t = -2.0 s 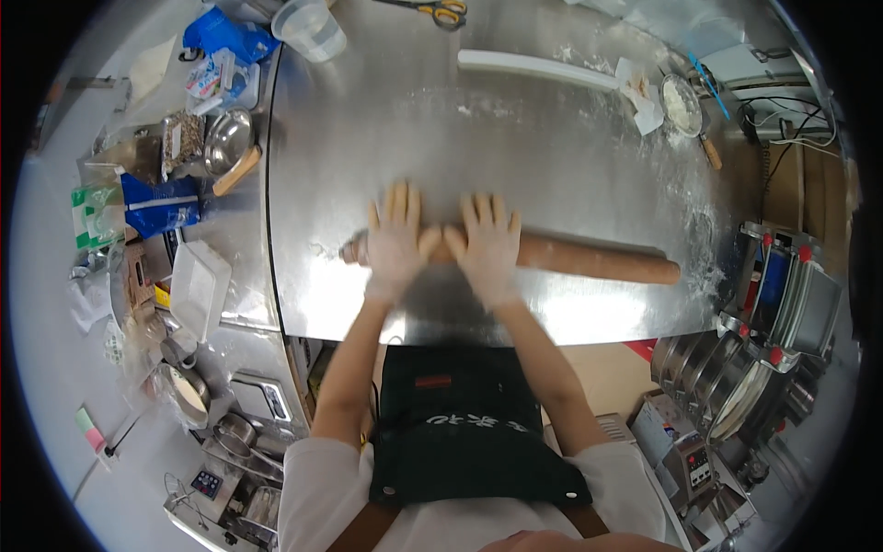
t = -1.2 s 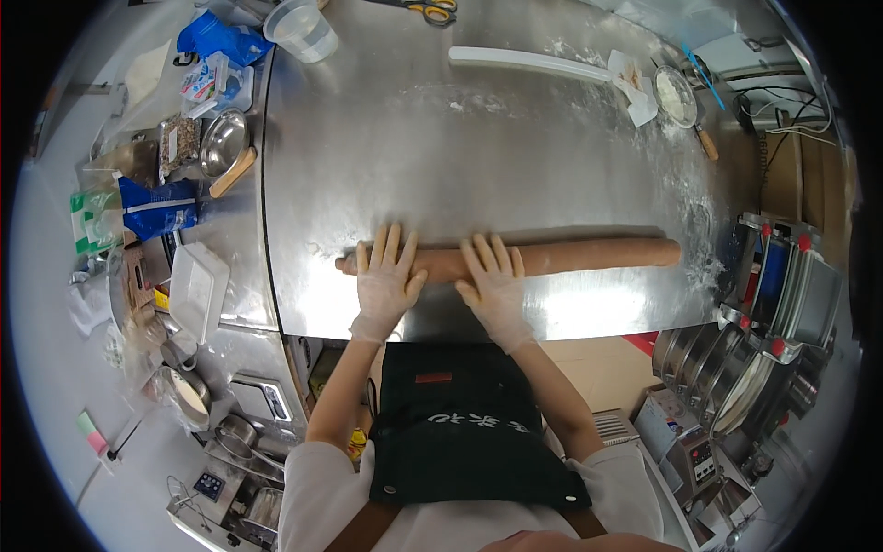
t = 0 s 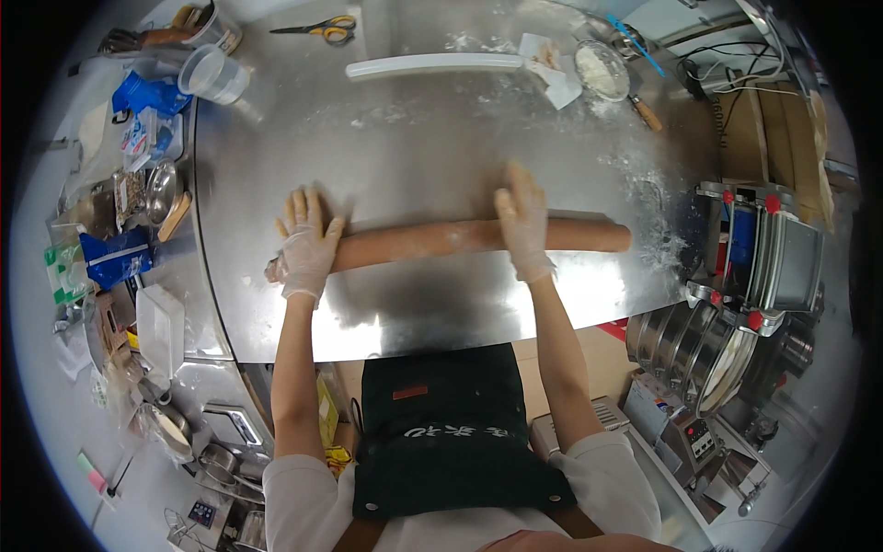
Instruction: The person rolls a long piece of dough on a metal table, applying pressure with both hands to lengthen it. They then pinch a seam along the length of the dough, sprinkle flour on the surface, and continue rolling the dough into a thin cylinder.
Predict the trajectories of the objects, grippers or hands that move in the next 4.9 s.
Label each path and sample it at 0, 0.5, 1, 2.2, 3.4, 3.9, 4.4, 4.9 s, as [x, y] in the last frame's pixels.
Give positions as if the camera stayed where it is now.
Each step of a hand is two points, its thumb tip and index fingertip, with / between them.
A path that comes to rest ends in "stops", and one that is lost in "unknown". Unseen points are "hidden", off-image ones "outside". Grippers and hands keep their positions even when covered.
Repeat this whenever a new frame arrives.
long brown dough roll: [447, 239] [452, 257] [454, 262] [461, 239] [460, 248] stops
left hand: [337, 219]/[310, 189] [548, 278]/[544, 240] [538, 284]/[542, 244] [568, 209]/[559, 179] [630, 318]/[634, 312] [641, 316]/[654, 294] [639, 287]/[639, 281] [485, 246]/[485, 250]
right hand: [492, 195]/[508, 168] [551, 282]/[567, 247] [565, 277]/[579, 245] [573, 205]/[578, 185] [673, 237]/[646, 205] [686, 236]/[667, 208] [622, 99]/[624, 86] [627, 122]/[623, 110]

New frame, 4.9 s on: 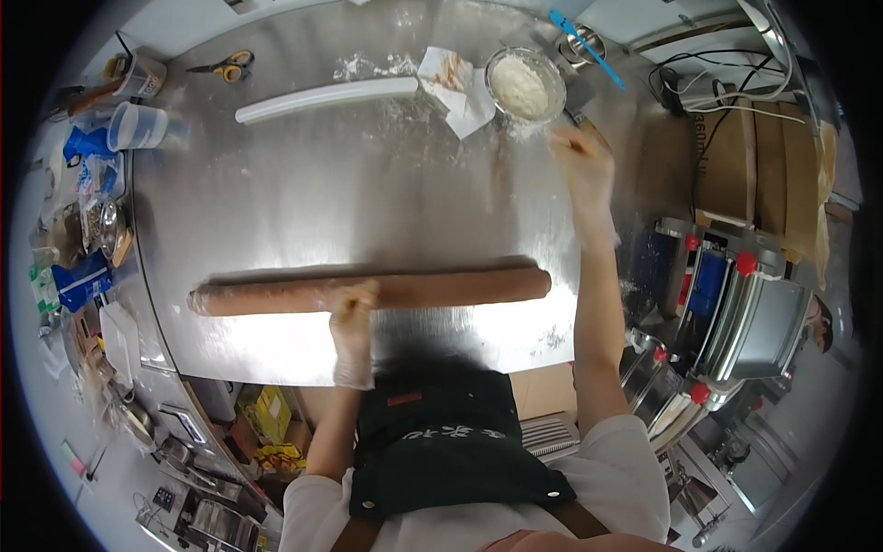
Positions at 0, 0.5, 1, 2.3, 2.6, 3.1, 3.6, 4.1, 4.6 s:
long brown dough roll: [370, 293] [370, 293] [370, 293] [345, 274] [361, 279] [371, 317] [374, 325] [366, 324] [366, 324]
left hand: [370, 293]/[368, 299] [339, 301]/[338, 303] [218, 367]/[222, 366] [206, 259]/[182, 241] [281, 307]/[267, 267] [367, 346]/[358, 305] [398, 345]/[368, 302] [336, 369]/[310, 353] [318, 361]/[303, 335]
right hand: [556, 148]/[553, 133] [564, 284]/[565, 271] [341, 292]/[331, 277] [355, 282]/[357, 253] [474, 298]/[490, 261] [442, 339]/[443, 299] [551, 145]/[554, 120] [545, 92]/[547, 78] [518, 313]/[514, 294]

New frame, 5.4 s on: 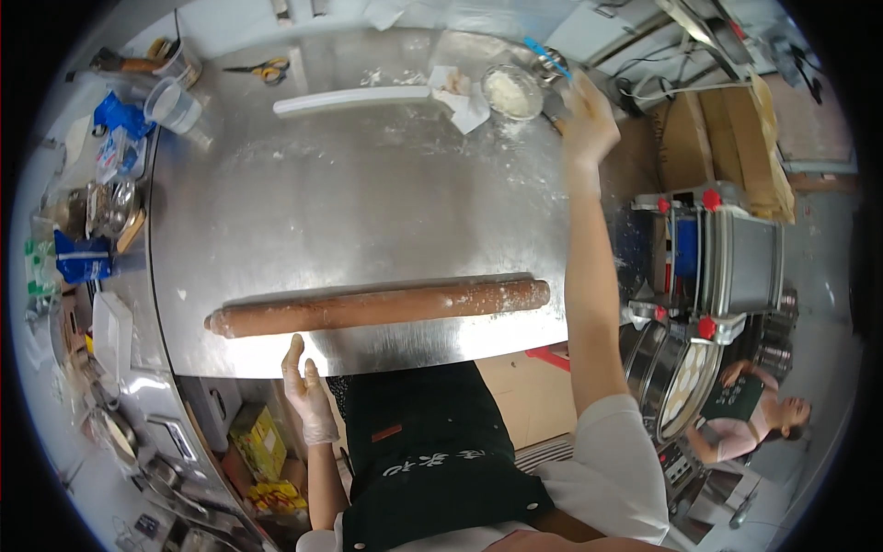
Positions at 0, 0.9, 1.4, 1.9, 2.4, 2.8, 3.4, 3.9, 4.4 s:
long brown dough roll: [375, 306] [376, 307] [398, 276] [392, 268] [396, 259] [397, 269] [392, 269] [382, 255] [387, 255]
left hand: [310, 361]/[297, 338] [318, 335]/[304, 308] [464, 236]/[447, 204] [460, 232]/[445, 199] [492, 231]/[476, 200] [495, 267]/[488, 234] [412, 245]/[400, 209] [397, 218]/[384, 189] [413, 209]/[394, 178]
right hand: [563, 89]/[569, 76] [462, 318]/[476, 281] [474, 232]/[486, 205] [487, 240]/[497, 214] [498, 228]/[504, 207] [499, 262]/[504, 237] [467, 254]/[476, 223] [477, 214]/[489, 187] [492, 209]/[502, 184]

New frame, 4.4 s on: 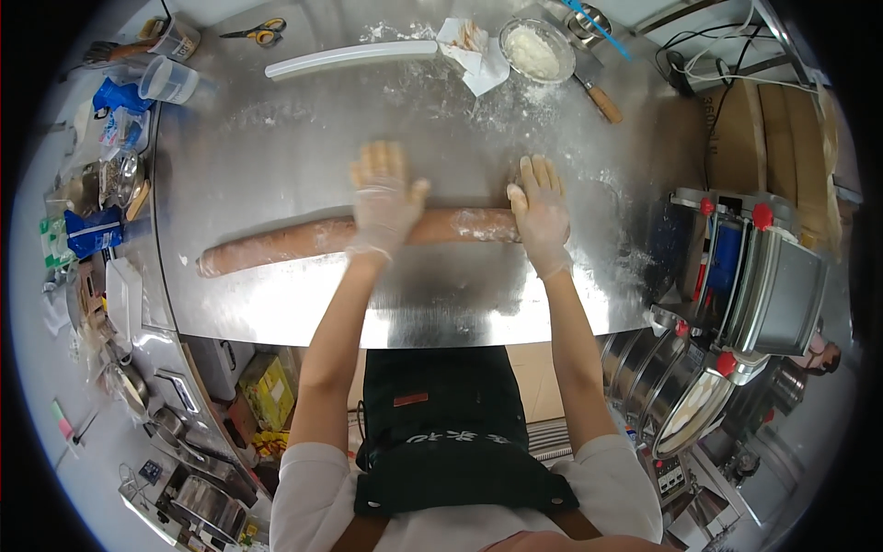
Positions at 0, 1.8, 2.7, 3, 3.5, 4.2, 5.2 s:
long brown dough roll: [384, 229] [357, 293] [334, 244] [324, 263] [325, 270] [325, 256] [328, 270]
left hand: [419, 180]/[399, 144] [337, 305]/[333, 269] [246, 260]/[243, 217] [265, 287]/[242, 254] [260, 290]/[238, 254] [246, 278]/[221, 232] [288, 280]/[278, 247]
right hand: [508, 186]/[524, 159] [427, 291]/[448, 259] [303, 266]/[305, 213] [266, 287]/[267, 254] [263, 293]/[261, 259] [283, 279]/[275, 230] [290, 278]/[295, 250]

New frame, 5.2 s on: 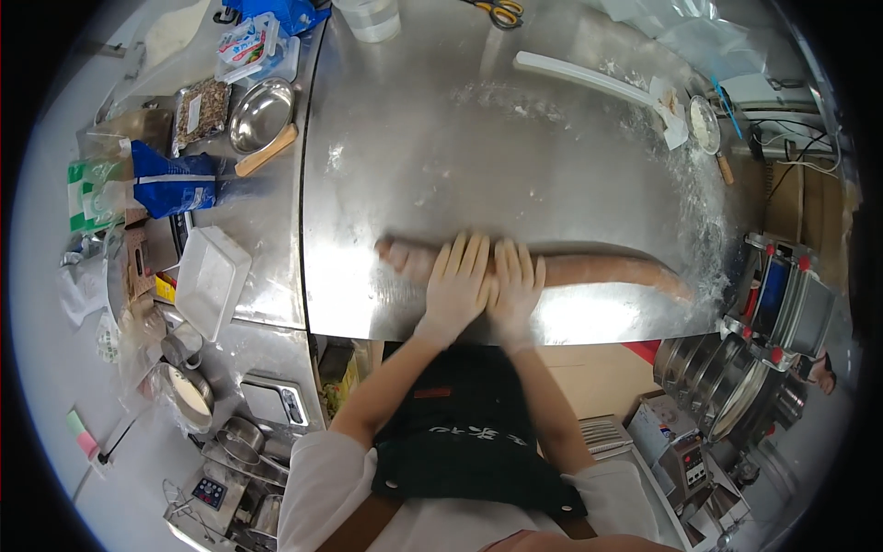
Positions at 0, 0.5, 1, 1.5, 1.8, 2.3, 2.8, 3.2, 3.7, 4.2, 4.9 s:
long brown dough roll: [546, 270] [542, 272] [546, 277] [546, 279] [544, 280] [557, 249] [580, 232] [582, 248] [579, 243] [587, 239] [581, 263]
left hand: [492, 276]/[483, 241] [466, 275]/[459, 240] [442, 276]/[435, 241] [489, 274]/[480, 237] [472, 273]/[462, 238] [559, 234]/[543, 188] [567, 213]/[546, 172] [558, 230]/[540, 192] [633, 280]/[638, 235] [636, 264]/[642, 226] [589, 282]/[593, 241]
right hand: [489, 275]/[501, 246] [472, 285]/[487, 249] [473, 297]/[485, 259] [545, 275]/[559, 240] [559, 279]/[575, 248] [631, 241]/[646, 220] [647, 225]/[662, 204] [651, 249]/[663, 226] [654, 267]/[668, 240] [668, 250]/[674, 230] [631, 280]/[645, 255]

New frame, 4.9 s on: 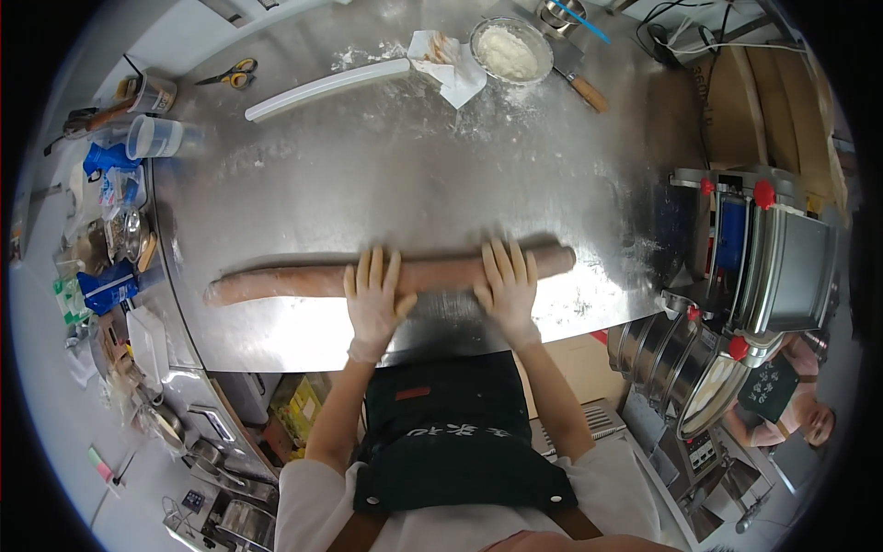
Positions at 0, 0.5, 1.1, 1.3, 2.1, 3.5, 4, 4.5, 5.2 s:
long brown dough roll: [388, 279] [380, 270] [383, 249] [389, 256] [389, 260] [389, 251] [394, 244] [390, 287] [381, 285]
left hand: [415, 294]/[395, 252] [401, 272]/[384, 234] [517, 288]/[514, 232] [523, 262]/[508, 207] [514, 289]/[506, 230] [532, 263]/[520, 212] [533, 252]/[522, 197] [407, 303]/[384, 257] [395, 285]/[380, 247]
right hand: [474, 281]/[487, 246] [492, 259]/[510, 223] [507, 265]/[517, 228] [508, 236]/[519, 202] [533, 252]/[539, 222] [524, 235]/[534, 203] [530, 220]/[531, 199] [477, 286]/[486, 249] [512, 264]/[522, 238]

